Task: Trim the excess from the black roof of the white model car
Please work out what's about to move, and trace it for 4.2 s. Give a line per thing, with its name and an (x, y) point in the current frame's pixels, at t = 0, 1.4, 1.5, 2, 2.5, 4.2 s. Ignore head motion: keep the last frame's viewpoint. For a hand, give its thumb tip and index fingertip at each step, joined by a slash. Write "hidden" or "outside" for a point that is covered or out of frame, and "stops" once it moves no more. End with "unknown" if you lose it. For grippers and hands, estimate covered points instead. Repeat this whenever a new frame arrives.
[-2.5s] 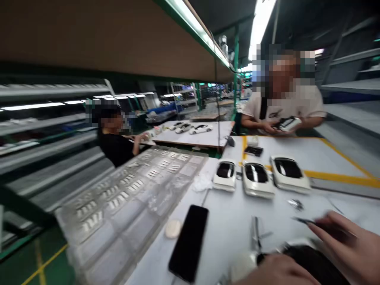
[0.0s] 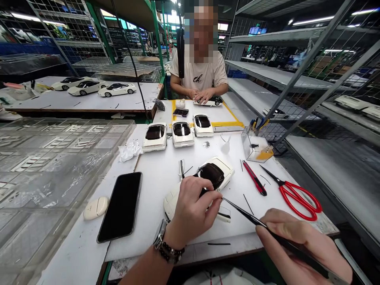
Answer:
white model car with black roof: (203, 182) (203, 182) (203, 182) (203, 182) (204, 181) (212, 167)
metal tweezers: hidden (278, 242) (278, 241) (278, 232) (277, 222) (236, 164)
left hand: (216, 196)/(222, 197) (216, 196)/(221, 197) (216, 196)/(221, 197) (216, 195)/(221, 196) (212, 193)/(215, 179) unknown

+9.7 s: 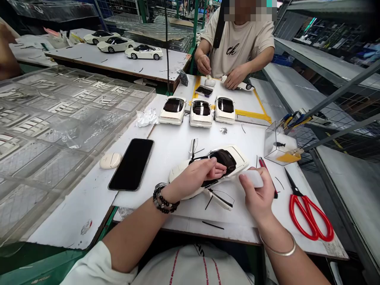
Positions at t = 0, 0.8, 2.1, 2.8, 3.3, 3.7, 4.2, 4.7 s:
metal tweezers: (252, 191) (252, 191) (252, 191) (262, 183) (253, 185) (251, 185) (251, 185) (249, 192)
small translucent glue bottle: (252, 179) (249, 179) (250, 141) stops
thin black trim strip: hidden hidden hidden hidden (226, 175) (224, 177) (224, 176) (218, 179)
left hand: (220, 156)/(213, 179) (220, 157)/(226, 173) (228, 175)/(226, 186) (229, 189)/(213, 195) (223, 193)/(211, 197) (221, 192)/(211, 197) (221, 192)/(211, 197) (223, 196)/(219, 186)
right hand: (240, 176)/(249, 182) (237, 177)/(245, 184) (244, 142)/(253, 136) (267, 190)/(258, 187) (242, 177)/(247, 184) (242, 177)/(246, 184) (241, 177)/(245, 184) (235, 183)/(241, 189)

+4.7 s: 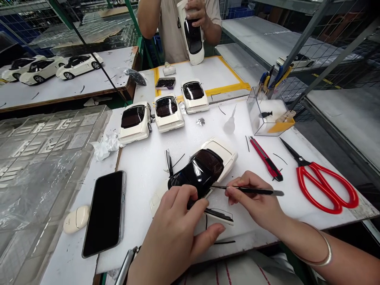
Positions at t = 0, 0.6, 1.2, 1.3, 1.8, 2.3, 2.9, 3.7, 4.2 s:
metal tweezers: (249, 190) (249, 192) (245, 194) (245, 194) (228, 192) (219, 221) (204, 213) (312, 108) hidden
left hand: (216, 221)/(208, 207) (224, 220)/(207, 193) (224, 220)/(208, 194) (224, 220)/(208, 194) (215, 225)/(205, 206) (213, 230)/(203, 211) (212, 231)/(202, 215) (200, 221)/(200, 224) (200, 220)/(197, 224)
right hand: (228, 190)/(238, 193) (228, 191)/(237, 193) (226, 194)/(232, 197) (226, 194)/(232, 197) (214, 190)/(226, 193) (220, 190)/(232, 195) (217, 186)/(230, 189) (296, 98)/(302, 91) unknown

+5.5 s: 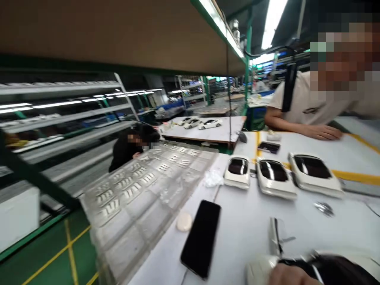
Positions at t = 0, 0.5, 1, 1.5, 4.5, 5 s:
white model car with black roof: (309, 271) (319, 274) (332, 278) outside (293, 267) outside

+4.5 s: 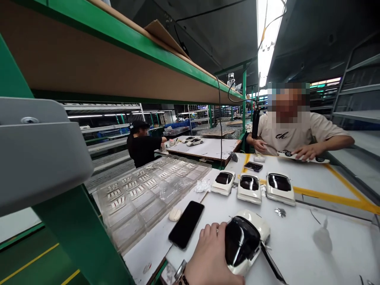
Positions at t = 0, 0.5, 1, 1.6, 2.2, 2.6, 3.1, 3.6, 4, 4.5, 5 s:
white model car with black roof: (242, 241) (253, 250) (268, 253) (274, 260) (276, 260) (266, 254) (262, 252) (267, 258) (273, 263) (270, 257) (261, 251)
metal tweezers: hidden hidden outside hidden outside outside (293, 263) (278, 247) (292, 256) (294, 253) (300, 222)
left hand: outside/(226, 226) outside/(237, 232) (251, 282)/(252, 226) (253, 282)/(259, 229) (245, 267)/(264, 224) (246, 264)/(242, 221) (242, 260)/(240, 231) (243, 261)/(241, 236) (248, 265)/(247, 244) (258, 263)/(262, 268) (256, 277)/outside

